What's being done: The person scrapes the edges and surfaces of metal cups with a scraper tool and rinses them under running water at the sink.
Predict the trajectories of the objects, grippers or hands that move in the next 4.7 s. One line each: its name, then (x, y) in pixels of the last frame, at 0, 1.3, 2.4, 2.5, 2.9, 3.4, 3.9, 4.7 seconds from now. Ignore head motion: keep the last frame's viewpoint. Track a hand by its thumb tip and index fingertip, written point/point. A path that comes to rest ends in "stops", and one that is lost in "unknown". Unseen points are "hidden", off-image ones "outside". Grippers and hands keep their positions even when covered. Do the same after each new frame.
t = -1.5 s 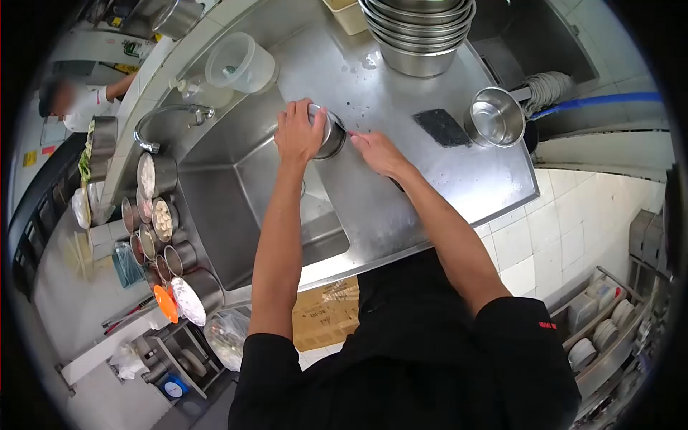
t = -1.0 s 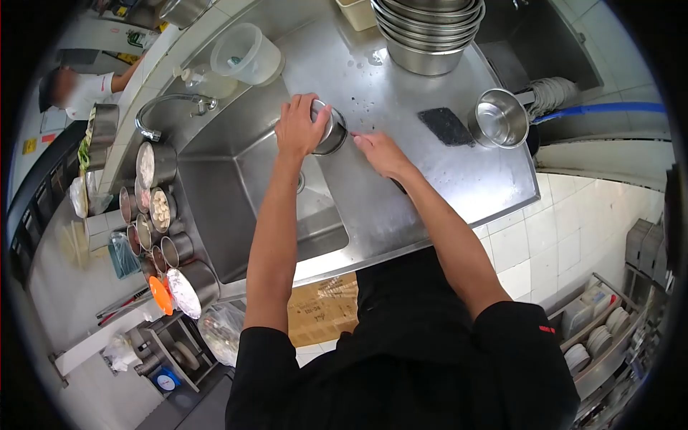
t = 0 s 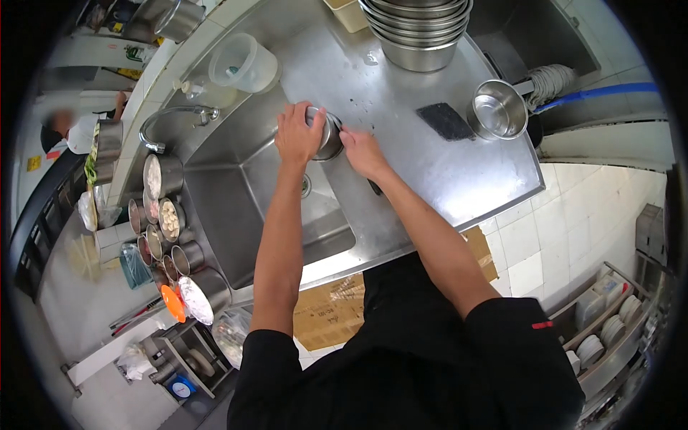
black-handled scraper: (359, 159) (362, 142) (362, 162) (364, 167) (367, 171) (362, 173) (360, 151) (358, 172)
right hand: (342, 133)/(342, 128) (344, 122)/(338, 123) (351, 143)/(350, 140) (352, 150)/(352, 146) (354, 149)/(351, 146) (348, 142)/(346, 136) (341, 128)/(338, 133) (349, 150)/(350, 138)

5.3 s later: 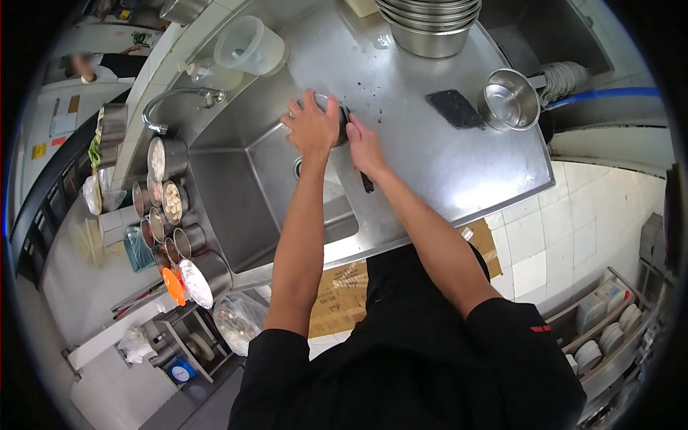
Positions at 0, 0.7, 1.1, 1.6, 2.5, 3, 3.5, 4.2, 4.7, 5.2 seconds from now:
black-handled scraper: (358, 149) (372, 152) (372, 147) (365, 160) (370, 144) (375, 147) (365, 136) (363, 168) (361, 151) (361, 147)
left hand: (331, 101)/(311, 95) (333, 104)/(322, 95) (335, 106)/(325, 95) (334, 100)/(319, 90) (336, 106)/(325, 94) (335, 109)/(326, 96) (337, 108)/(325, 85) (334, 108)/(308, 95) (334, 114)/(315, 96) (334, 115)/(316, 97)
right hand: (351, 131)/(352, 123) (360, 127)/(356, 118) (357, 121)/(353, 118) (359, 138)/(352, 134) (358, 126)/(354, 130) (357, 121)/(354, 123) (346, 118)/(345, 120) (354, 144)/(353, 140) (349, 124)/(348, 118) (349, 124)/(349, 119)

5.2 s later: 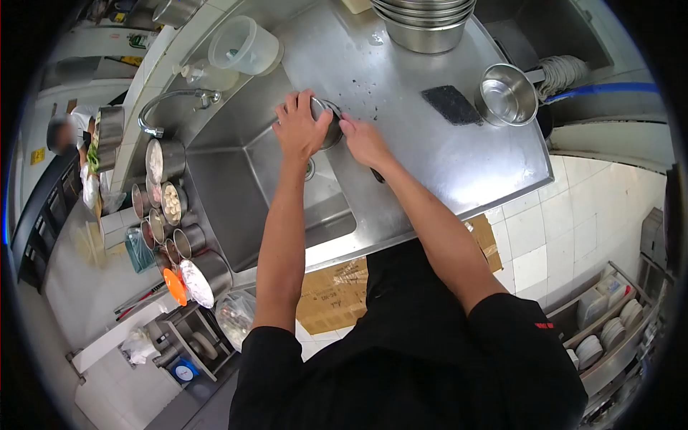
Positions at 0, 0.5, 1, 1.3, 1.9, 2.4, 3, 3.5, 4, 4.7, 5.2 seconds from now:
black-handled scraper: (357, 145) (365, 160) (366, 147) (368, 157) (358, 163) (364, 158) (371, 163) (361, 152) (370, 167) (373, 153) (368, 162)
left hand: (328, 114)/(311, 96) (329, 117)/(314, 96) (328, 112)/(315, 97) (328, 113)/(315, 98) (327, 113)/(312, 97) (331, 113)/(317, 99) (336, 116)/(326, 100) (335, 116)/(326, 100) (335, 118)/(327, 103) (336, 115)/(319, 97) (335, 116)/(323, 97)
right hand: (344, 122)/(344, 117) (353, 137)/(351, 131) (350, 127)/(348, 132) (351, 135)/(348, 136) (346, 139)/(346, 131) (352, 137)/(353, 129) (359, 138)/(358, 130) (350, 131)/(352, 121) (358, 148)/(357, 140) (359, 137)/(359, 130) (357, 140)/(357, 133)

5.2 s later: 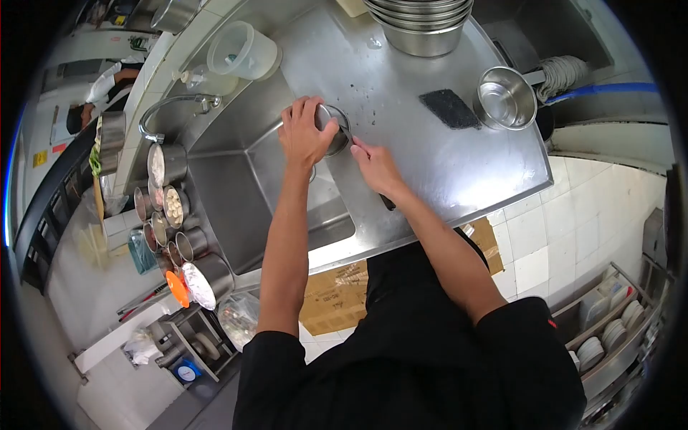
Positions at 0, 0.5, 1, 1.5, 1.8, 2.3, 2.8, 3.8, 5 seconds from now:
stainless steel cup: (332, 129) (327, 129) (326, 132) (321, 134) (329, 132) (324, 128) (324, 127) (321, 132) (262, 205)
black-handled scraper: (365, 168) (356, 146) (366, 169) (382, 135) (362, 169) (351, 153) (355, 164) (359, 150) (449, 139)
left hand: (332, 122)/(320, 103) (330, 119)/(315, 102) (326, 125)/(317, 107) (324, 122)/(307, 92) (327, 115)/(305, 106) (321, 119)/(305, 101) (323, 119)/(307, 102) (323, 136)/(310, 105) (254, 199)/(248, 195)
right hand: (354, 145)/(355, 139) (343, 128)/(345, 120) (350, 146)/(350, 137) (374, 115)/(378, 133) (352, 154)/(348, 145) (339, 128)/(339, 122) (343, 138)/(343, 129) (341, 129)/(341, 126) (360, 169)/(388, 139)

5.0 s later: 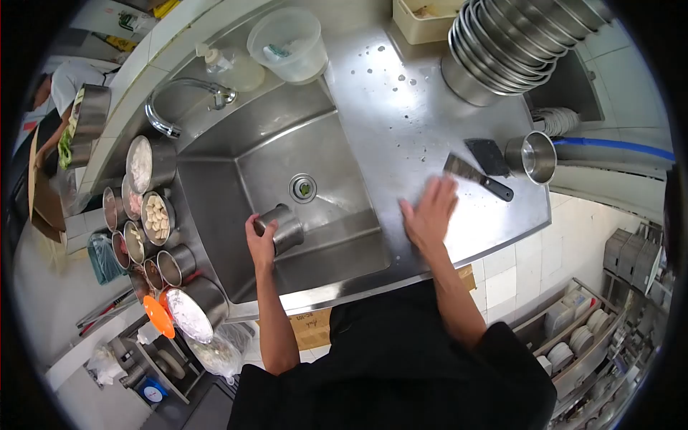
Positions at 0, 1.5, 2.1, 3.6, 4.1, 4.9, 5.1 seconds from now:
stainless steel cup: (279, 229) (284, 178) (266, 149) (250, 136) (260, 160) (269, 138) (264, 139)
left hand: (273, 222)/(260, 215) (281, 173)/(267, 159) (266, 141)/(251, 126) (256, 140)/(248, 116) (264, 166)/(258, 143) (271, 137)/(263, 115) (268, 135)/(258, 115)
right hand: (404, 202)/(436, 178) (384, 138)/(411, 113) (368, 240)/(390, 204) (331, 84)/(325, 83) (318, 136)/(325, 98) (395, 145)/(427, 127) (303, 155)/(306, 116)

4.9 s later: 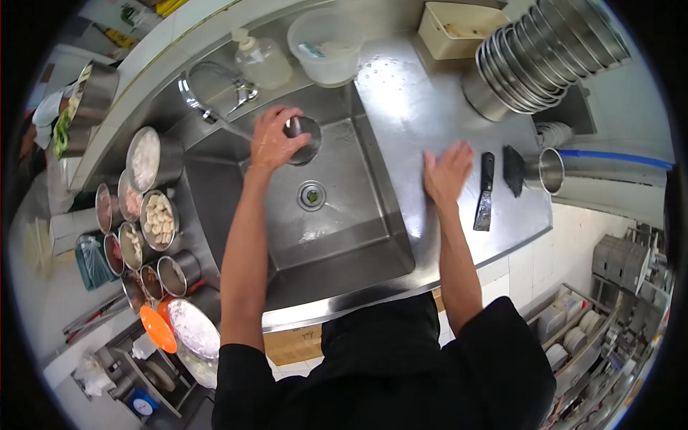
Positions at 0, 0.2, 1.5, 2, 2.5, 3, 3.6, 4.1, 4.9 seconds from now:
stainless steel cup: (301, 139) (294, 139) (302, 215) (289, 228) (293, 229) (303, 229) (285, 140) (271, 181) (312, 133)
left hand: (303, 138)/(296, 114) (299, 136)/(289, 114) (297, 209)/(284, 199) (285, 223)/(271, 214) (289, 223)/(275, 214) (298, 223)/(285, 212) (291, 130)/(269, 115) (276, 199)/(250, 191) (281, 118)/(290, 116)
right hand: (421, 155)/(451, 139) (335, 158)/(341, 120) (346, 133)/(352, 140) (260, 159)/(264, 165) (314, 121)/(319, 109) (429, 141)/(435, 115) (311, 143)/(319, 131) (257, 148)/(262, 153) (335, 142)/(323, 139)

